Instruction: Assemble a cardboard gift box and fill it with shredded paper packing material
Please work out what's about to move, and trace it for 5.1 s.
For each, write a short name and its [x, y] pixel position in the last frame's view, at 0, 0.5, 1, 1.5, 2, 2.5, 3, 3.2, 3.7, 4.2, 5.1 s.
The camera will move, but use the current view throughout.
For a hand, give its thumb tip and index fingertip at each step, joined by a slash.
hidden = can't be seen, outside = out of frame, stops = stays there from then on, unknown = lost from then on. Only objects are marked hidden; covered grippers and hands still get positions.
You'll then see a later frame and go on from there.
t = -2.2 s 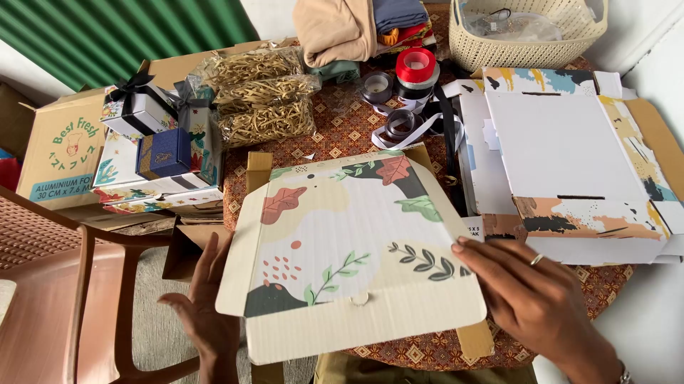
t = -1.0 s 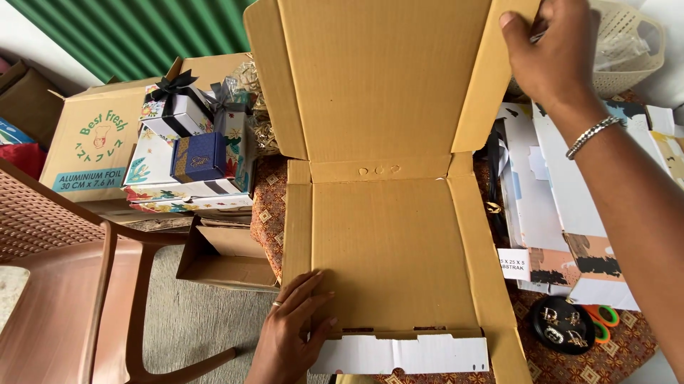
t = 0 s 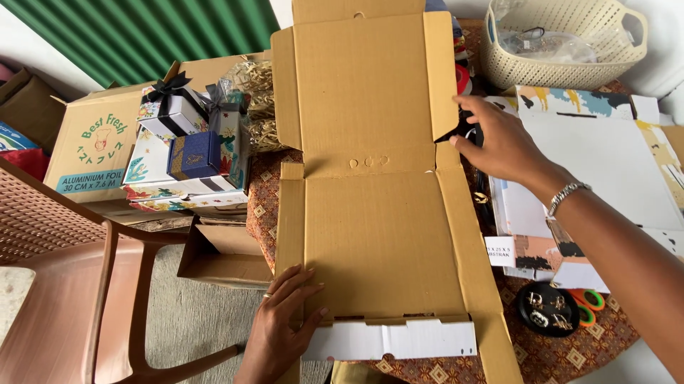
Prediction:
left hand: [325, 308]/[321, 287] [340, 362]/[329, 325] [330, 365]/[327, 376] [327, 366]/[328, 381] outside/[332, 338] outside/[288, 329] [283, 358]/[290, 332] [269, 342]/[281, 321] [280, 311]/[281, 315] [296, 317]/[305, 297] [304, 320]/[310, 313]
right hand: [457, 140]/[456, 99] [461, 344]/[445, 315] outside/[462, 354] outside/[477, 339] [503, 328]/[490, 298] [488, 310]/[485, 286] [480, 313]/[484, 288] [488, 316]/[487, 282] [483, 330]/[487, 282] [492, 316]/[483, 286] [486, 313]/[493, 262]

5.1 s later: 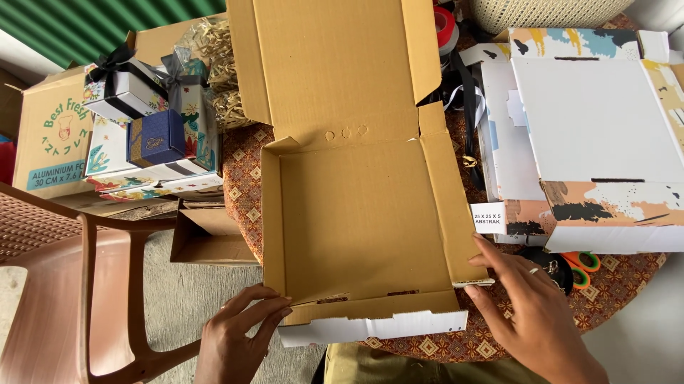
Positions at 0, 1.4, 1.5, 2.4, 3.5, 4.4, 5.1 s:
left hand: [284, 309]/[290, 301] [289, 309]/[293, 301] [291, 310]/[294, 301] [290, 308]/[293, 301] [298, 314]/[291, 318] [304, 337]/[291, 312] [311, 337]/[293, 314]
right hand: [472, 291]/[478, 237] [439, 128]/[421, 106] [438, 130]/[424, 113] [511, 327]/[473, 287] [436, 311]/[436, 300] [438, 297]/[426, 295] [425, 332]/[421, 296]

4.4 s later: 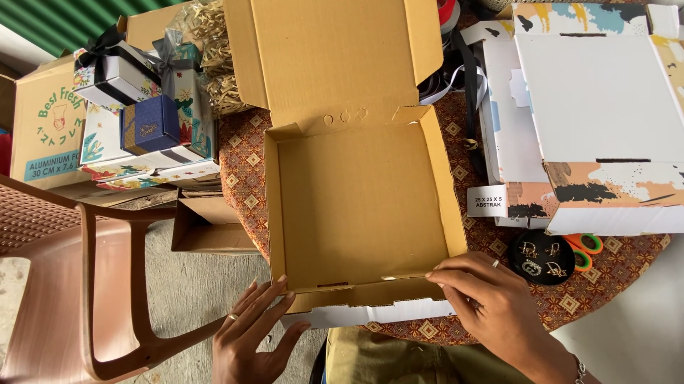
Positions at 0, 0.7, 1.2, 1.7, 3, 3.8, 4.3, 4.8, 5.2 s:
left hand: [307, 320]/[293, 295] [313, 319]/[295, 297] [316, 327]/[296, 296] [312, 321]/[295, 293] [308, 313]/[303, 280] [314, 318]/[303, 289] [334, 322]/[320, 269] [324, 312]/[323, 269] [326, 305]/[327, 268]
right hand: [441, 278]/[429, 276] [428, 313]/[424, 277] [435, 314]/[427, 277] [435, 309]/[429, 272] [433, 307]/[432, 269] [439, 313]/[436, 275] [429, 309]/[435, 267] [429, 305]/[432, 266] [428, 294]/[427, 264]

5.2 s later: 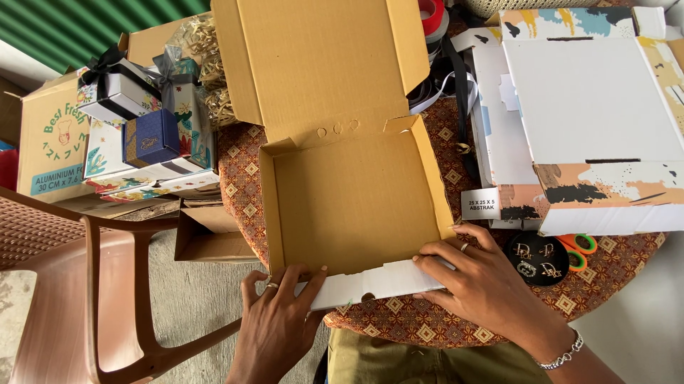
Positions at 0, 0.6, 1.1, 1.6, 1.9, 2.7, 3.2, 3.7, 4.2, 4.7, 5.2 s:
cardboard gift box with leaf-print lid: [344, 166] [344, 167] [343, 167] [343, 168] [343, 168] [344, 168] [365, 177] [373, 178] [375, 182] [374, 176] [388, 175]
left hand: [323, 307]/[323, 271] [344, 292]/[331, 294] [357, 301]/[334, 296] [360, 299]/[332, 297] [360, 297]/[335, 295] [364, 300]/[335, 297] [378, 317]/[359, 308] [385, 318]/[364, 308] [392, 325]/[367, 302] [321, 256]/[289, 221] [333, 253]/[299, 219]
right hand: [423, 295]/[420, 265] [420, 290]/[425, 276] [418, 290]/[424, 278] [388, 290]/[404, 280] [387, 288]/[407, 280] [407, 288]/[398, 268] [425, 295]/[427, 299] [421, 312]/[427, 297] [425, 318]/[435, 297] [463, 281]/[458, 252] [472, 292]/[468, 254]

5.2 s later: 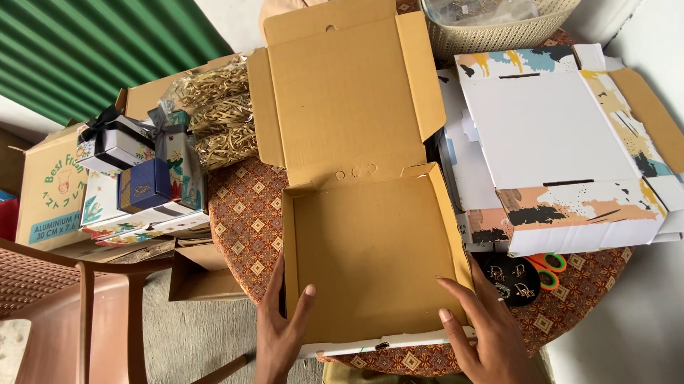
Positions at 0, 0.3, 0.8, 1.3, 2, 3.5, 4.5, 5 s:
clear bag of shredded paper: [226, 146] [226, 146] [226, 146] [219, 149] [230, 164] [396, 261] [388, 259] [366, 285]
left hand: [312, 286]/[282, 254] [304, 283]/[278, 254] [253, 197]/[242, 185] [236, 168]/[235, 134] [267, 177]/[232, 167] [387, 278]/[361, 231] [356, 258]/[354, 226] [350, 233]/[331, 193]
right hand: [446, 316]/[440, 279] [447, 315]/[438, 281] [449, 325]/[435, 293] [444, 321]/[432, 294] [447, 322]/[436, 301] [432, 317]/[425, 283] [413, 276]/[401, 224] [388, 302]/[387, 238]

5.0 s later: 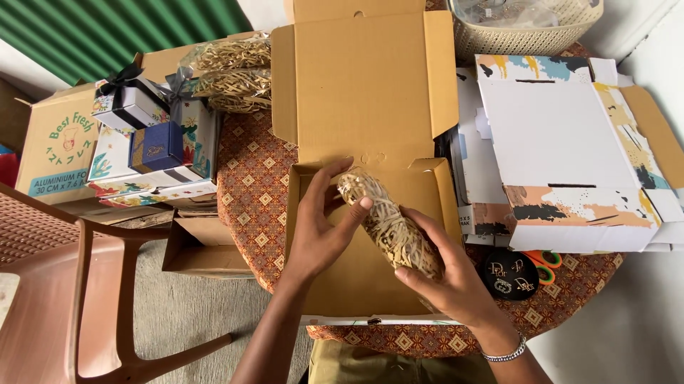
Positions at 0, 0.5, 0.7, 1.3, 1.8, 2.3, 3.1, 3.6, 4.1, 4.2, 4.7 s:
clear bag of shredded paper: [393, 233] [388, 227] [452, 195] [471, 224] [473, 217] [475, 216] [474, 220] [468, 218] [472, 220] [472, 220] [480, 216]
left hand: [369, 199]/[352, 163] [360, 196]/[342, 149] [389, 220]/[398, 210] [370, 212]/[379, 205] [369, 215]/[373, 199] [370, 216]/[358, 206] [384, 223]/[385, 217] [382, 239]/[384, 232] [370, 235]/[379, 226] [364, 233]/[381, 221] [386, 239]/[389, 226]
right hand: [397, 271]/[400, 212] [417, 260]/[401, 215] [446, 243]/[445, 198] [433, 252]/[453, 189] [459, 239]/[473, 206] [467, 245]/[474, 219] [480, 240]/[483, 242] [473, 239]/[478, 245] [494, 233]/[493, 226] [494, 231]/[493, 226] [480, 238]/[472, 244]

